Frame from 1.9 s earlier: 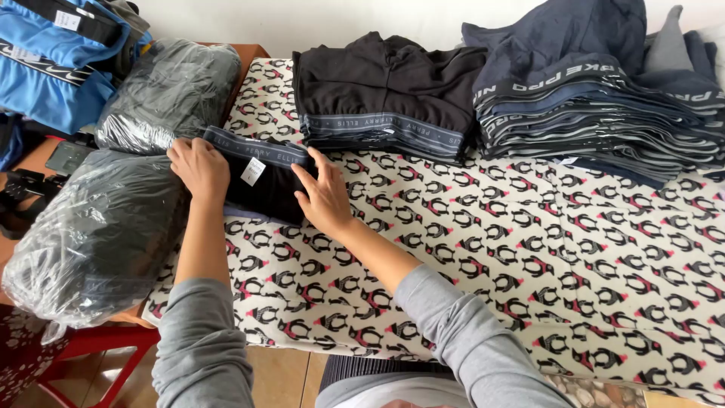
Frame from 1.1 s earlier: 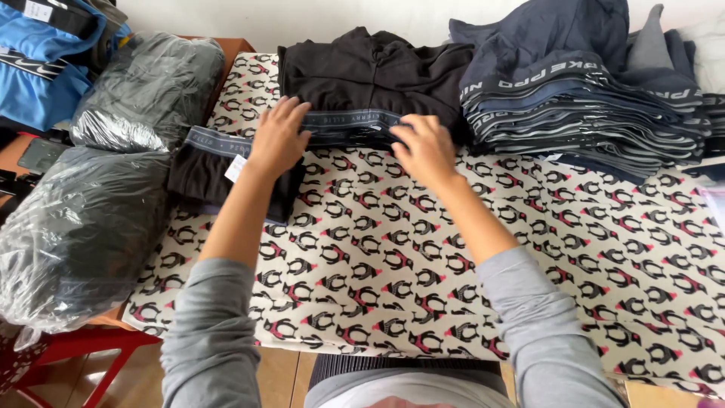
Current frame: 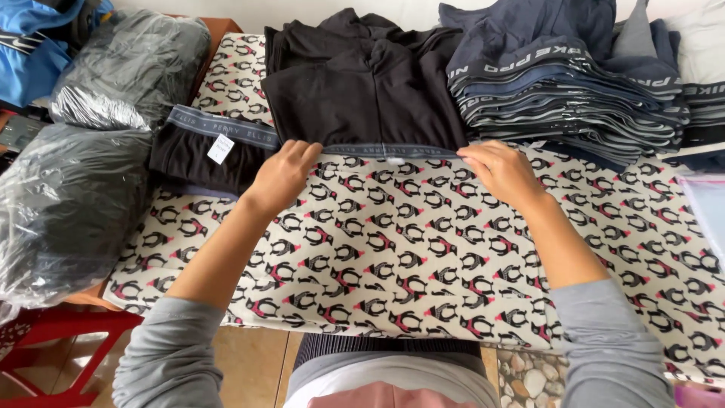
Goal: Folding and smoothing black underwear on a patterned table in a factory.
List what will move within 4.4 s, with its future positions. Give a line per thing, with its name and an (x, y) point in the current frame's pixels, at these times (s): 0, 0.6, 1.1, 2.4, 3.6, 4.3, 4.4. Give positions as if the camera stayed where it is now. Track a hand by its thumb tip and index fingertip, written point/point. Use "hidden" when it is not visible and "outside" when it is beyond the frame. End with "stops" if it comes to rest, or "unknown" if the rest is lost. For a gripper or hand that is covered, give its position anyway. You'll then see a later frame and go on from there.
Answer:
black boxer briefs with gray waistband: (368, 102) (398, 201) (403, 223) stops
left hand: (306, 157)/(316, 151) (333, 246)/(331, 250) (343, 282)/(335, 276) (410, 252)/(415, 225) (407, 248)/(410, 217) (315, 159)/(315, 165) (313, 158)/(314, 164)
right hand: (468, 157)/(460, 152) (492, 261)/(488, 259) (486, 296)/(485, 291) (452, 161)/(453, 155) (390, 162)/(399, 155) (409, 176)/(412, 171) (408, 176)/(415, 172)

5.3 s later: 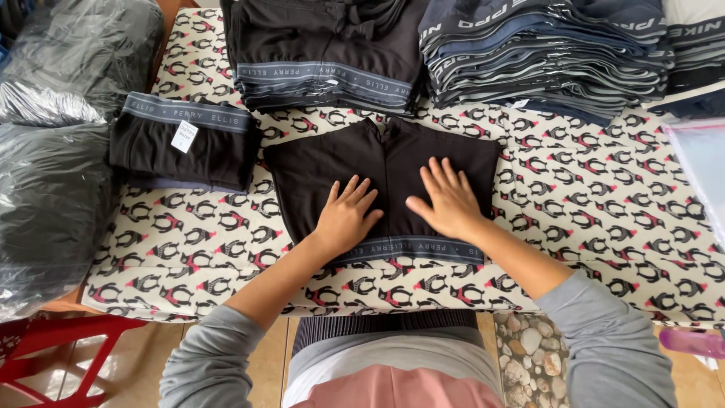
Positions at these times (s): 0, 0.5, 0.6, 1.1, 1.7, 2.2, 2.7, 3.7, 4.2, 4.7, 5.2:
black boxer briefs with gray waistband: (385, 190) (386, 190) (386, 190) (385, 191) (383, 193) (370, 193) (360, 193) stops
left hand: (382, 212)/(376, 191) (390, 246)/(398, 201) (390, 243)/(408, 224) (408, 259)/(431, 240) (441, 272)/(445, 246) (440, 266)/(445, 249) (424, 247)/(415, 239) (423, 261)/(428, 249) (423, 262)/(436, 244) (420, 260)/(423, 241) (382, 209)/(375, 216)
right hand: (406, 199)/(423, 172) (412, 254)/(415, 201) (417, 251)/(418, 202) (448, 177)/(452, 153) (480, 152)/(497, 143) (442, 123)/(449, 119) (406, 140)/(411, 133) (396, 136)/(394, 126) (398, 160)/(398, 139) (387, 168)/(393, 145) (371, 219)/(370, 192)

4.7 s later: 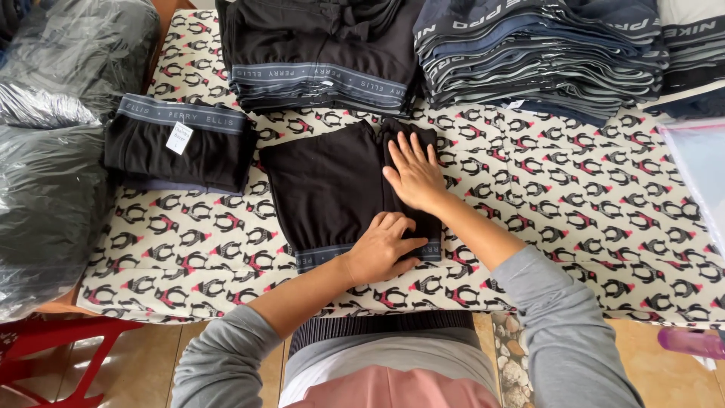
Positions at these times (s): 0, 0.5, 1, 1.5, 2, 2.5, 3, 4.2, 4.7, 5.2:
black boxer briefs with gray waistband: (353, 193) (353, 190) (355, 193) (359, 193) (383, 193) (386, 194) (386, 191) stops
left hand: (417, 260)/(420, 240) (378, 208)/(371, 216) (297, 170)/(295, 165) (278, 169)/(273, 153) (364, 144)/(357, 141) (363, 133)/(356, 136) (374, 146)/(368, 134) (352, 251)/(358, 247) (382, 257)/(357, 248) (383, 241)/(387, 212)
right hand: (384, 168)/(390, 145) (368, 219)/(367, 192) (358, 238)/(344, 210) (359, 240)/(342, 219) (367, 233)/(368, 219) (363, 247)/(358, 245) (382, 253)/(378, 243) (374, 252)/(374, 247) (388, 210)/(380, 208) (383, 184)/(388, 161)

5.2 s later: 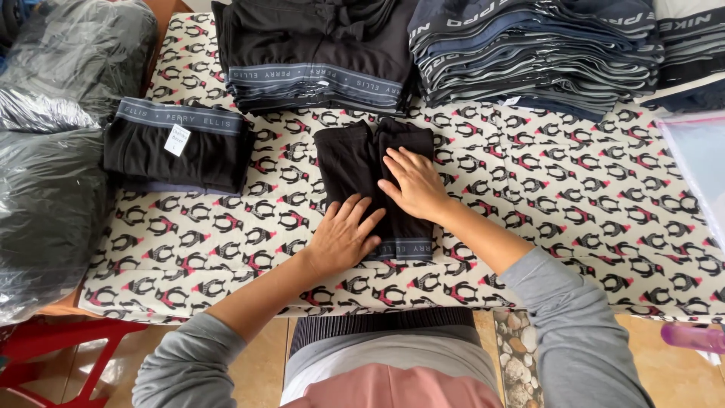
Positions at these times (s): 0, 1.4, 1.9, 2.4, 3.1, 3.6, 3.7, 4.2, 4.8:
left hand: (379, 239)/(384, 210) (383, 255)/(393, 219) (382, 256)/(393, 219) (384, 257)/(393, 220) (385, 255)/(398, 221) (386, 255)/(397, 222) (385, 254)/(397, 221) (374, 266)/(384, 236) (371, 262)/(378, 237)
right hand: (380, 182)/(385, 159) (329, 154)/(326, 146) (330, 134)/(332, 126) (351, 129)/(354, 128) (387, 143)/(394, 133) (388, 160)/(387, 143) (384, 181)/(387, 158) (392, 247)/(387, 241) (403, 263)/(408, 247)

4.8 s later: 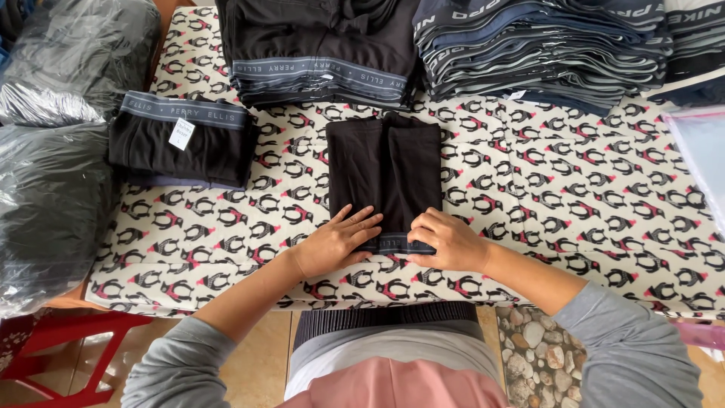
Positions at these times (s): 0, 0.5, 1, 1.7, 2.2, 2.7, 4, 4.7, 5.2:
left hand: (374, 255)/(381, 231) (368, 255)/(385, 229) (355, 256)/(373, 233) (334, 244)/(355, 237) (337, 242)/(352, 239) (334, 220)/(340, 229) (370, 163)/(369, 149) (371, 145)/(365, 145) (371, 149)/(365, 147)
right hand: (406, 256)/(412, 240) (410, 260)/(414, 243) (420, 256)/(415, 242) (425, 250)/(420, 241) (441, 243)/(411, 238) (438, 232)/(428, 236) (407, 157)/(408, 145) (407, 149)/(412, 147) (381, 189)/(392, 155)

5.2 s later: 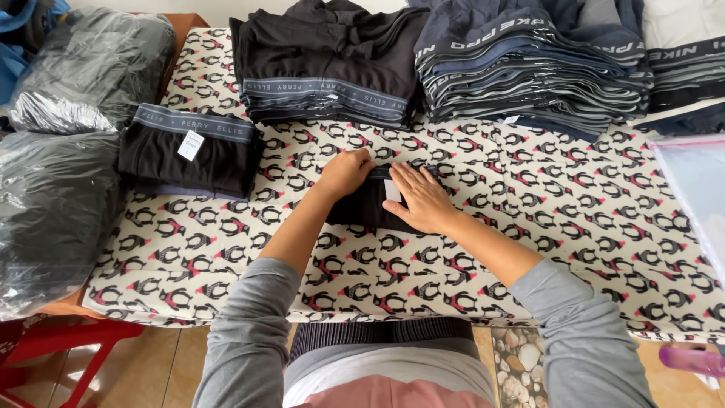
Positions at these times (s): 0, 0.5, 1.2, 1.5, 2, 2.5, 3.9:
left hand: (371, 166)/(366, 164) (344, 197)/(328, 208) (341, 169)/(334, 170) (335, 174)/(325, 176) (366, 173)/(361, 166) (366, 169)/(359, 167) (375, 202)/(368, 173)
right hand: (381, 204)/(391, 173) (381, 209)/(380, 173) (381, 211)/(378, 174) (380, 212)/(376, 174) (401, 180)/(398, 167) (405, 171)/(407, 166) (382, 195)/(393, 185)

